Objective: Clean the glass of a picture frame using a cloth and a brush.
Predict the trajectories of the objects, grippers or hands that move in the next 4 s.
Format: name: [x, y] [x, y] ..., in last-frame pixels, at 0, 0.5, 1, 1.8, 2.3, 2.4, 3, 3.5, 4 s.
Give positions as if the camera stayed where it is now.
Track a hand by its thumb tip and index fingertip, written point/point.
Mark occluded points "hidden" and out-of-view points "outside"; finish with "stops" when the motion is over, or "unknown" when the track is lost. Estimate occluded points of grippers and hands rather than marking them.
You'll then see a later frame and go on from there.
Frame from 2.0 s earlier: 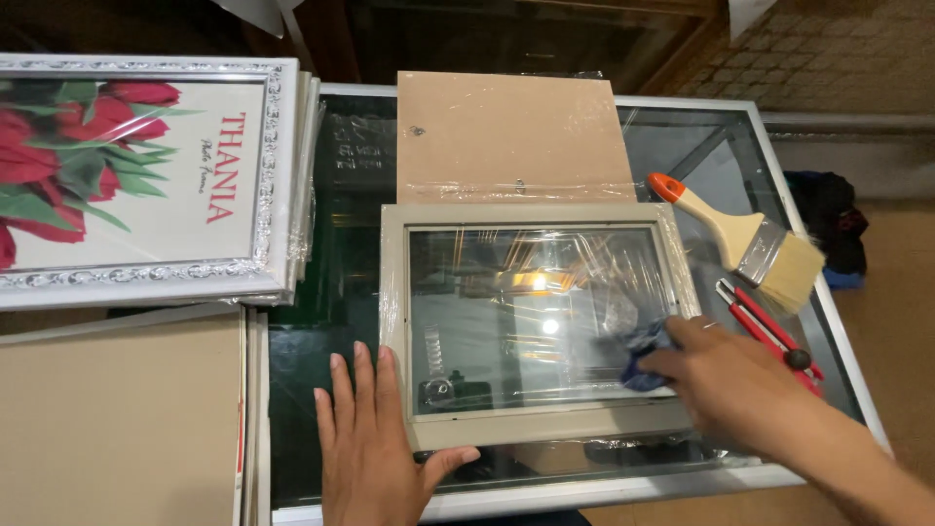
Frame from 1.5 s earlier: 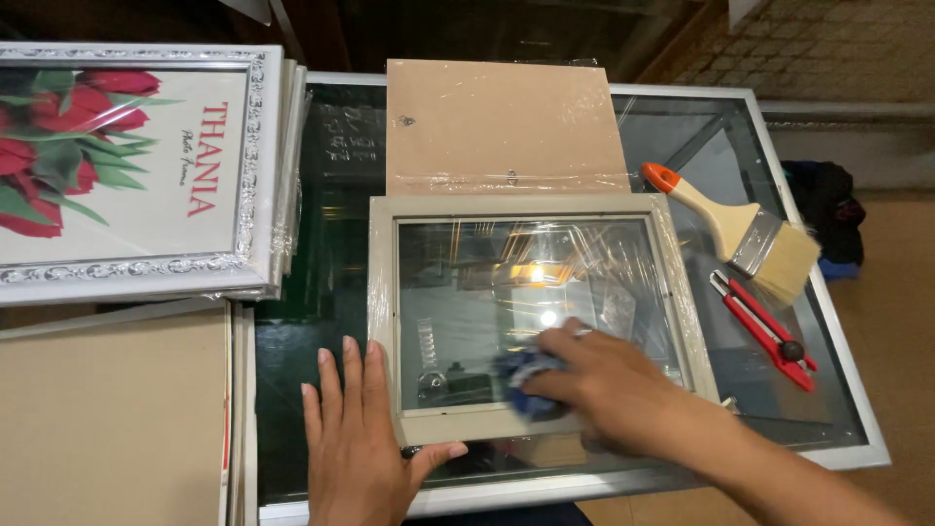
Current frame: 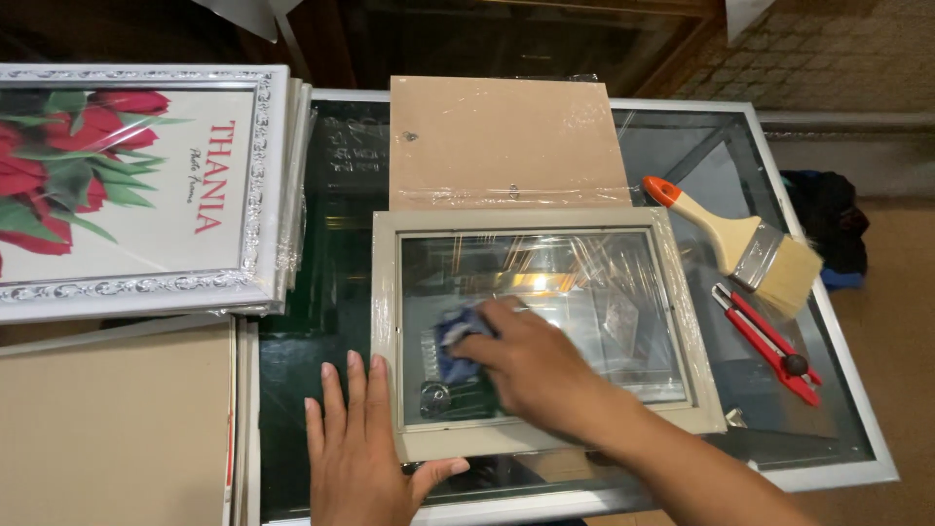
blue denim cloth: [460, 343] [489, 329] [637, 298] [639, 261] [421, 304] [425, 370] [474, 415] [418, 251] [553, 237]
left hand: [469, 462]/[374, 361] [477, 463]/[380, 360] [472, 460]/[379, 359] [480, 460]/[382, 358] [478, 458]/[379, 359] [477, 457]/[378, 358] [452, 420]/[485, 388] [431, 275]/[389, 251] [561, 264]/[532, 260]
right hand: [487, 364]/[454, 351] [516, 354]/[484, 335] [664, 320]/[630, 300] [636, 261]/[629, 240] [449, 331]/[416, 311] [460, 392]/[428, 378] [495, 392]/[475, 384] [651, 267]/[672, 233] [654, 256]/[653, 231]

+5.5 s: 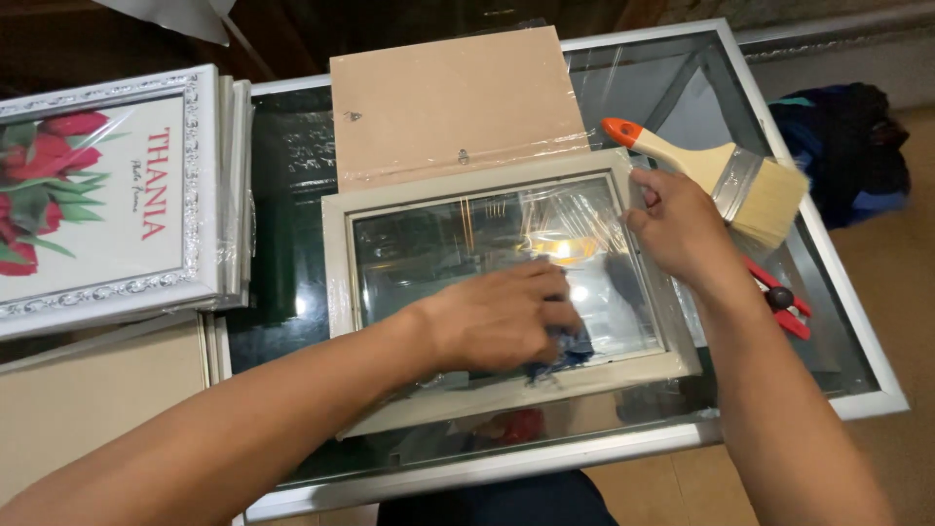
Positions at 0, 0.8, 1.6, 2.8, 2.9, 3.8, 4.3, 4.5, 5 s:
blue denim cloth: [562, 348] [635, 297] [380, 339] [358, 308] [411, 276] [376, 271] [453, 316] [466, 311] [545, 231]
left hand: [560, 349]/[539, 358] [635, 303]/[625, 310] [355, 346]/[367, 354] [337, 310]/[354, 318] [403, 289]/[404, 298] [350, 288]/[371, 282] [432, 309]/[455, 241] [434, 323]/[416, 241] [434, 417]/[307, 332]
right hand: [631, 217]/[634, 182] [628, 219]/[630, 185] [622, 221]/[629, 183] [621, 227]/[626, 190] [625, 226]/[629, 190] [625, 231]/[629, 195] [491, 320]/[457, 287] [489, 317]/[479, 280] [555, 237]/[576, 232]

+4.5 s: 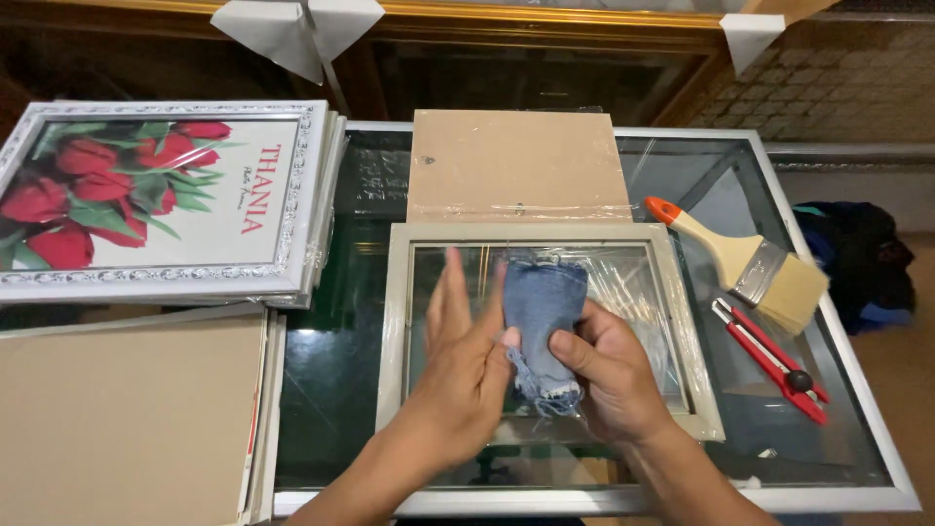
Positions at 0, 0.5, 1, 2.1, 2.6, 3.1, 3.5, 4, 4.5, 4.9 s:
blue denim cloth: [545, 324] [604, 278] [421, 315] [720, 169] stops
wide paintbrush with orange-tipped handle: [735, 259] [735, 259] [735, 259] [732, 256] [536, 226] [630, 241] [619, 250] [626, 289] [575, 310] [602, 362]
left hand: [509, 335]/[501, 265] [470, 438]/[379, 336] [479, 461]/[374, 337] [469, 467]/[383, 336] [469, 457]/[381, 334] stops
right hand: [553, 337]/[540, 308] [601, 283]/[619, 282] [457, 322]/[423, 309] [703, 263]/[716, 237] [551, 239]/[547, 216] [627, 246]/[618, 241] [607, 260]/[603, 261] [620, 302]/[611, 294] [553, 327]/[554, 323] [593, 374]/[589, 365]

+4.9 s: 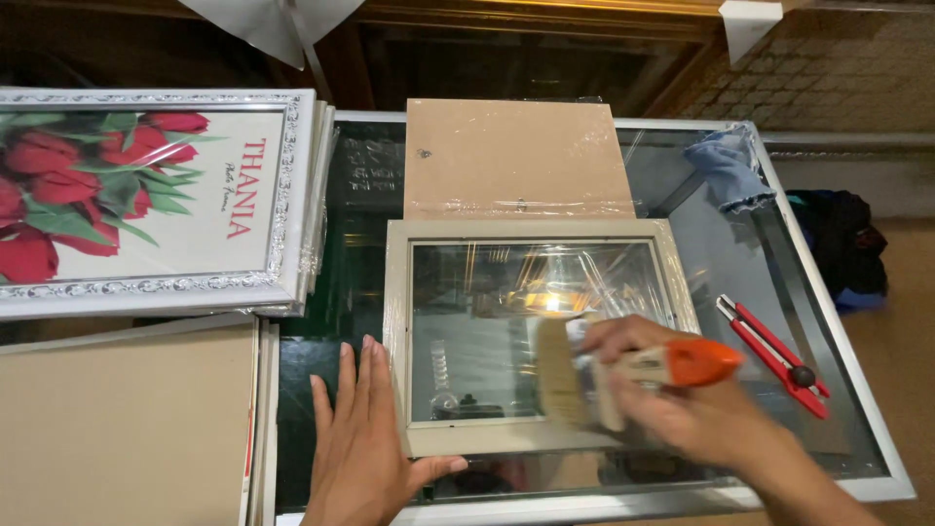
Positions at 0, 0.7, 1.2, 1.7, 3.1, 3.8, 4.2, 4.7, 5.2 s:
wide paintbrush with orange-tipped handle: [625, 371] [479, 389] [800, 373] [439, 313] [421, 246] [606, 294] [481, 297] [638, 340] [528, 298]
right hand: [615, 383]/[607, 373] [464, 400]/[457, 390] [791, 373]/[770, 337] [466, 343]/[413, 316] [405, 234]/[403, 248] [584, 306]/[580, 327] [492, 281]/[479, 275] [616, 357]/[622, 391] [517, 288]/[511, 281]

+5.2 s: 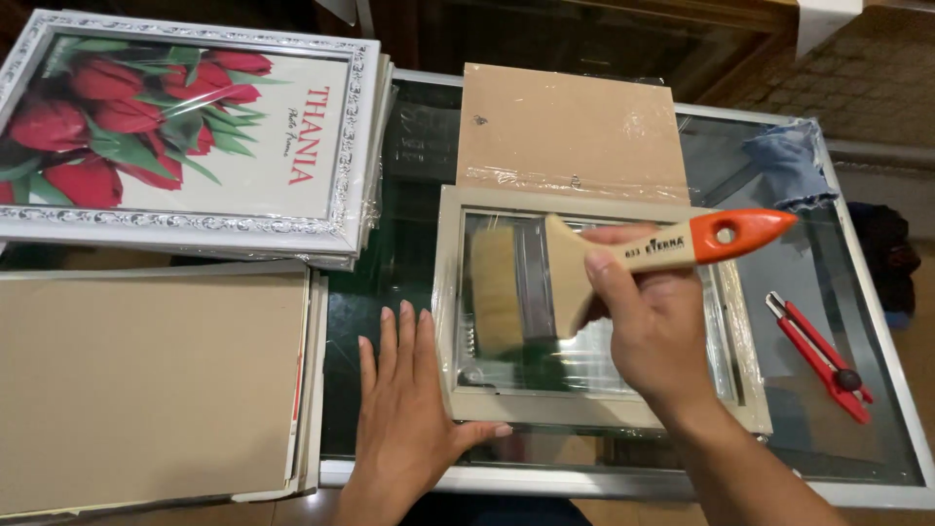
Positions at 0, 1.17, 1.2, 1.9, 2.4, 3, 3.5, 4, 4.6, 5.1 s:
wide paintbrush with orange-tipped handle: [599, 266] [742, 270] [689, 274] [798, 290] [572, 221] [810, 225] [746, 253] [805, 370] [684, 401] [595, 274]
right hand: [594, 254]/[584, 248] [734, 259]/[733, 241] [685, 264]/[682, 248] [793, 289]/[801, 325] [560, 216]/[557, 201] [804, 216]/[799, 221] [734, 264]/[723, 239] [788, 390]/[754, 350] [689, 428]/[658, 388] [600, 294]/[576, 265]

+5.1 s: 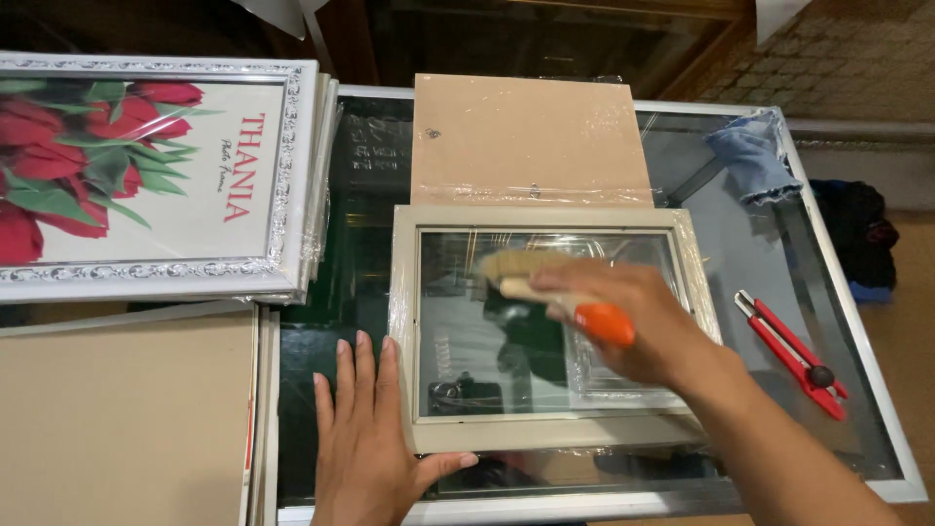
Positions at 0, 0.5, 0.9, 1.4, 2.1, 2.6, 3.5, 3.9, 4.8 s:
wide paintbrush with orange-tipped handle: [552, 294] [495, 252] [512, 471] [475, 224] [547, 238] [617, 326] [722, 378] [706, 265] [691, 255]
left hand: [478, 458]/[385, 343] [478, 460]/[366, 344] [465, 459]/[383, 346] stops
right hand: [560, 313]/[530, 287] [500, 271]/[472, 240] [529, 504]/[481, 452] [469, 235]/[458, 218] [548, 249]/[534, 240] [622, 333]/[599, 333] [745, 396]/[705, 381] [711, 283]/[688, 251] [669, 251]/[671, 239]

